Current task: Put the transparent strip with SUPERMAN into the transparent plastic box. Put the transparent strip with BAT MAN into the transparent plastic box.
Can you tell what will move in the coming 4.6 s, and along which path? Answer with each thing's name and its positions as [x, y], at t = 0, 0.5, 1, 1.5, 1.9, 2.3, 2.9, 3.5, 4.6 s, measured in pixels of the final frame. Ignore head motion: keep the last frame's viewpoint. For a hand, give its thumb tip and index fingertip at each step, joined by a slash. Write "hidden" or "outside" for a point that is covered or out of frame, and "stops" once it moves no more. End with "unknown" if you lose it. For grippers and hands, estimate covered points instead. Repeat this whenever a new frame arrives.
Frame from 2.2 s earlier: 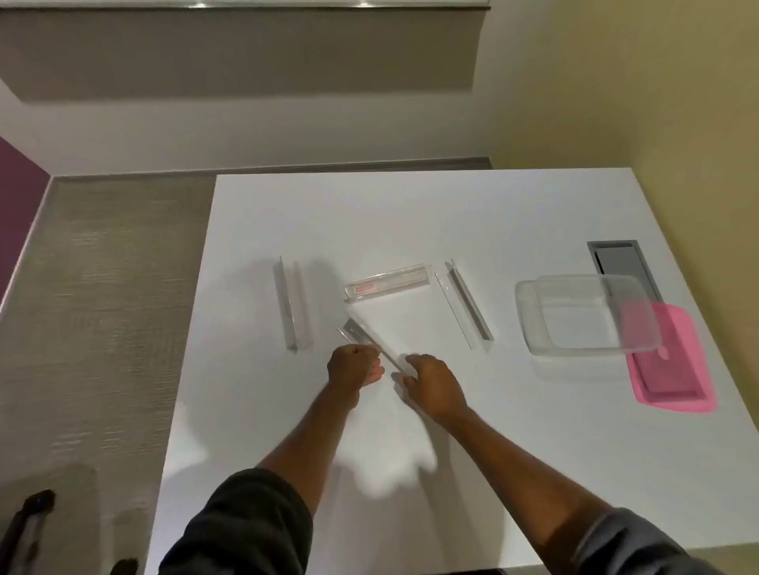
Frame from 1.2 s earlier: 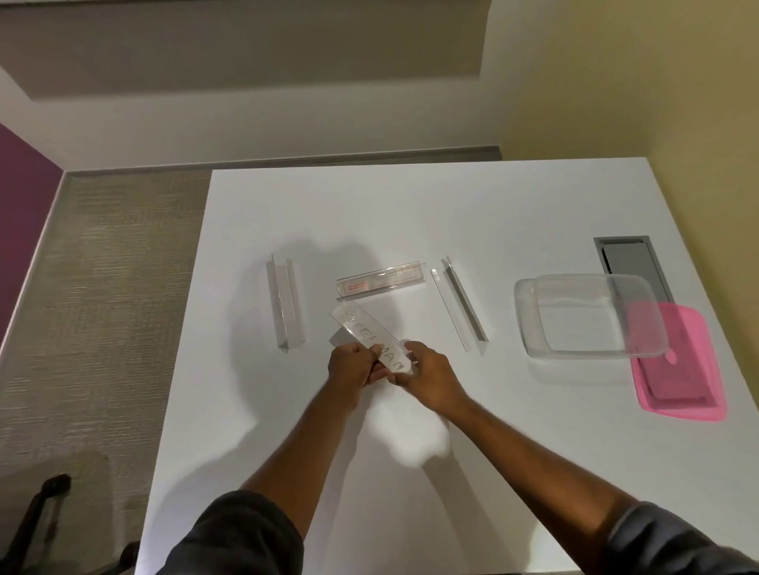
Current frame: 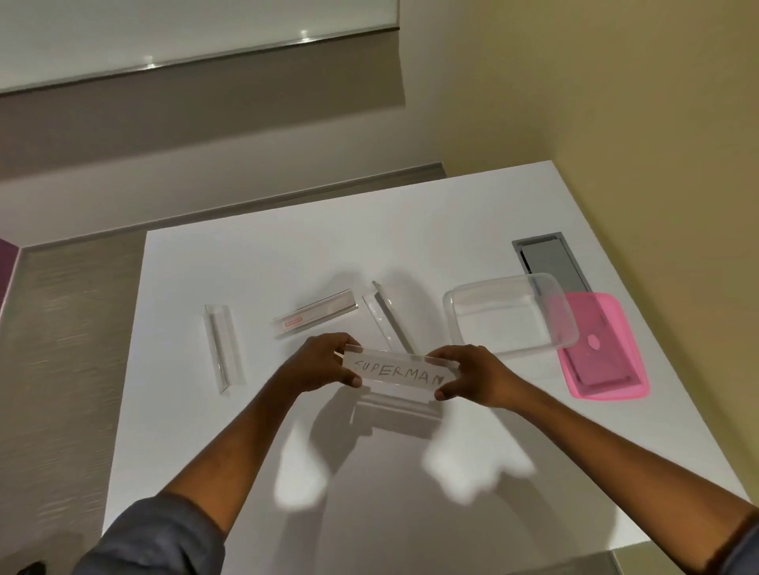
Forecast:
transparent strip labeled SUPERMAN: [400, 369] [471, 332] [501, 312] stops
left hand: [360, 387]/[357, 355] [442, 346]/[438, 314] [478, 324]/[464, 301] [474, 322]/[470, 309] [470, 316]/[473, 310] [467, 317]/[467, 311] [476, 309]/[478, 301] [415, 319]/[399, 322] [398, 349]/[396, 347]
right hand: [441, 400]/[429, 365] [521, 347]/[505, 308] [554, 318]/[538, 294] [549, 307]/[537, 296] [546, 311]/[535, 301] [537, 310]/[532, 303] [540, 306]/[534, 298] [455, 320]/[455, 298] [403, 358]/[415, 338]

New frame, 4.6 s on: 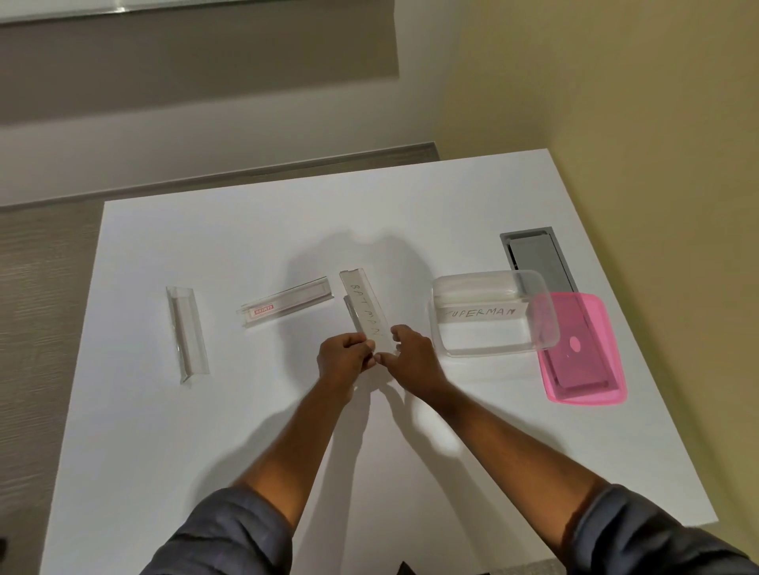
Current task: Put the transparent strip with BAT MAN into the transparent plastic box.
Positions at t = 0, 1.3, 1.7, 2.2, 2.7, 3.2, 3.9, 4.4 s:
transparent strip labeled BAT MAN: [365, 311] [422, 344] [454, 356] [497, 334] [499, 316] [495, 335] stops
left hand: [371, 346]/[369, 343] [374, 334]/[376, 300] [396, 365]/[411, 331] [441, 352]/[451, 321] [457, 323]/[459, 303] [452, 339]/[462, 320] stops
right hand: [376, 356]/[390, 334] [471, 398]/[458, 363] [513, 394]/[489, 357] [551, 364]/[528, 324] [560, 329]/[537, 306] [543, 326]/[522, 312] [529, 332]/[515, 317] [527, 334]/[517, 314]

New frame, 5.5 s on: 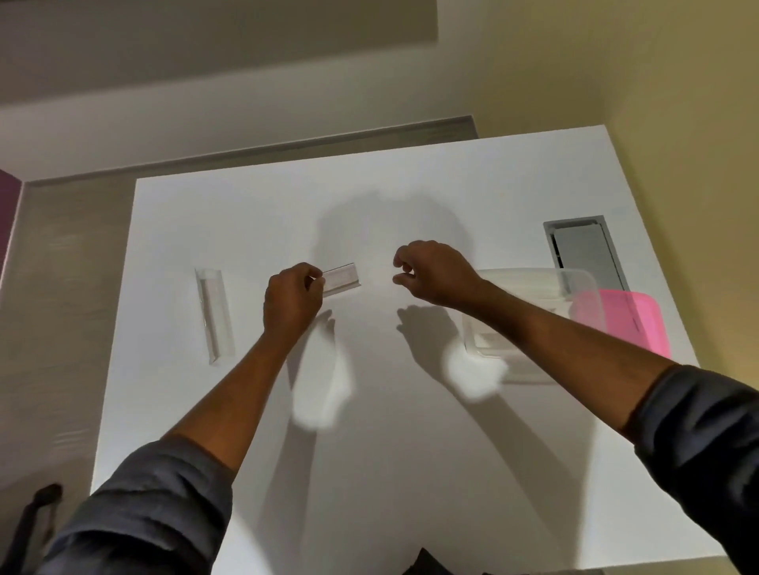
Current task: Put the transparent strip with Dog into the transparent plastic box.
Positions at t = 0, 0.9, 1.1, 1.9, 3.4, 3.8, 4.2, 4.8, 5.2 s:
transparent strip labeled Dog: [324, 283] [308, 286] [306, 285] [325, 275] [483, 297] [521, 301] [528, 298] [526, 306] [524, 308]
left hand: [313, 280]/[313, 278] [260, 297]/[269, 305] [255, 289]/[265, 300] [272, 288]/[269, 275] [431, 279]/[438, 273] [475, 283]/[485, 279] [486, 283]/[495, 285] [489, 304]/[495, 312] [487, 310]/[493, 318]
right hand: [394, 276]/[397, 263] [349, 269]/[359, 278] [345, 258]/[354, 269] [379, 257]/[373, 258] [529, 328]/[523, 290] [569, 329]/[563, 300] [575, 319]/[570, 293] [575, 304]/[564, 294] [576, 304]/[561, 297]

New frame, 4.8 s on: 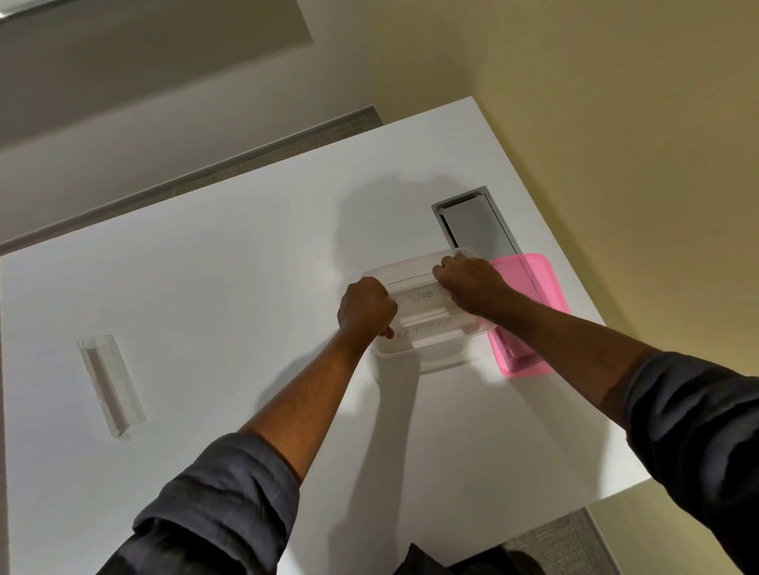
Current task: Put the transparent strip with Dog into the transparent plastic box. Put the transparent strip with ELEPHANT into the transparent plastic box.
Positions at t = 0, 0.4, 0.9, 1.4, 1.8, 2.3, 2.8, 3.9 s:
left hand: [375, 305]/[386, 311] [377, 311]/[386, 317] [371, 314]/[382, 316] [373, 328]/[379, 326] [345, 310]/[355, 312] [157, 370]/[169, 362] [86, 433]/[88, 418] [119, 423]/[115, 410]
right hand: [464, 282]/[454, 274] [466, 281]/[453, 278] [464, 281]/[453, 277] [457, 286]/[451, 279] [381, 283]/[385, 271] [221, 328]/[225, 314] [117, 411]/[135, 408] [121, 415]/[140, 393]

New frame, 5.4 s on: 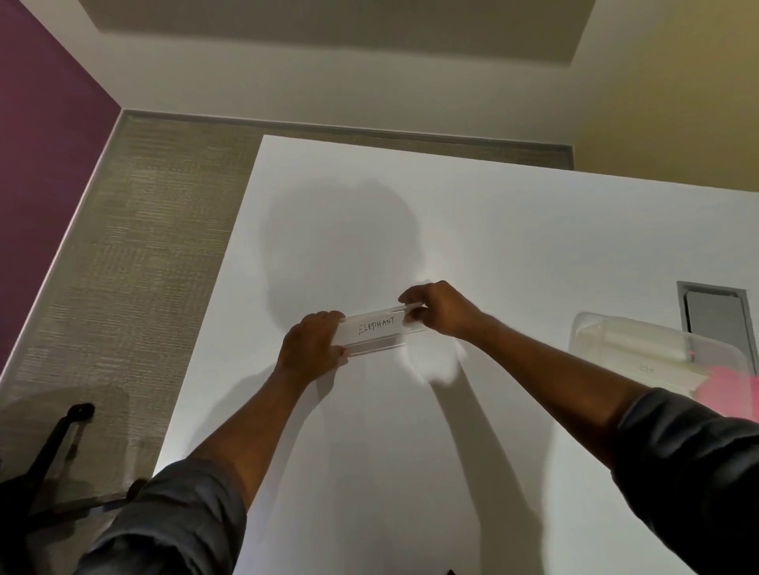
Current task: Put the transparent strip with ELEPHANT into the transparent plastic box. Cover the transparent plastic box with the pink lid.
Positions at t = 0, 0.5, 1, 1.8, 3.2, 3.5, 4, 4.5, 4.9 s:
transparent strip labeled ELEPHANT: [376, 325] [475, 332] [607, 359] [632, 396] [600, 383] stops
pink lid: [728, 397] [728, 397] [728, 397] [728, 397] [728, 397] [728, 397] [739, 440] outside outside
left hand: [346, 356]/[341, 321] [452, 359]/[447, 324] [584, 378]/[599, 338] [618, 379]/[622, 383] outside [747, 481]/[739, 475] [758, 496]/[751, 495] outside outside
right hand: [419, 318]/[410, 303] [530, 358]/[520, 333] [686, 403]/[680, 372] [743, 402]/[717, 399] outside outside outside outside outside

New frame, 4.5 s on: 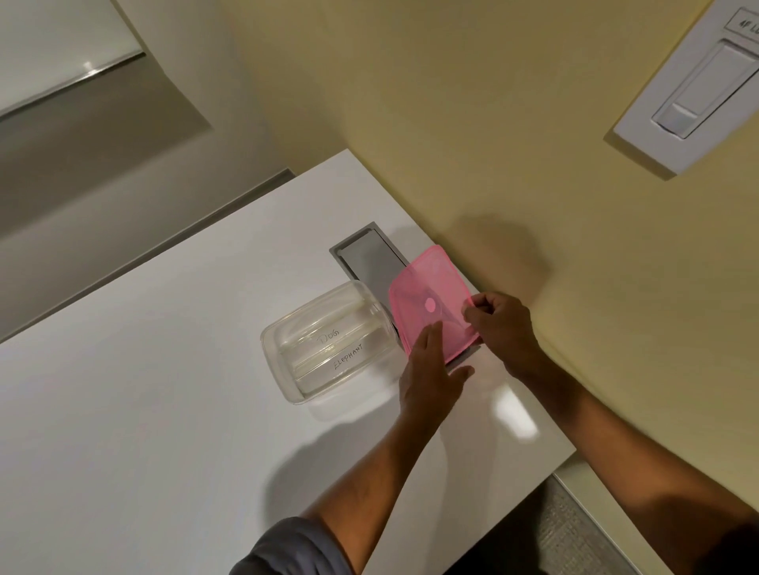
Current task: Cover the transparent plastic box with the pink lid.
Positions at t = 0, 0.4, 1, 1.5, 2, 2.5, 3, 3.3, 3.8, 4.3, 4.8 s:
pink lid: [433, 306] [413, 288] [359, 301] [336, 323] [335, 337] stops
left hand: [468, 369]/[436, 324] [409, 338]/[412, 301] [311, 331]/[306, 307] [273, 351]/[273, 344] [267, 376]/[271, 380] [266, 354]/[257, 343] [256, 337]/[264, 341] [256, 336]/[263, 347] [254, 349]/[266, 371] stops
right hand: [466, 307]/[466, 308] [418, 273]/[424, 284] [401, 284]/[406, 270] [390, 300]/[386, 286] [385, 312]/[384, 301] [381, 310]/[379, 304] [378, 309]/[377, 302] [381, 305]/[381, 310] [372, 309]/[393, 325] [375, 310]/[395, 330] [395, 303]/[401, 321]

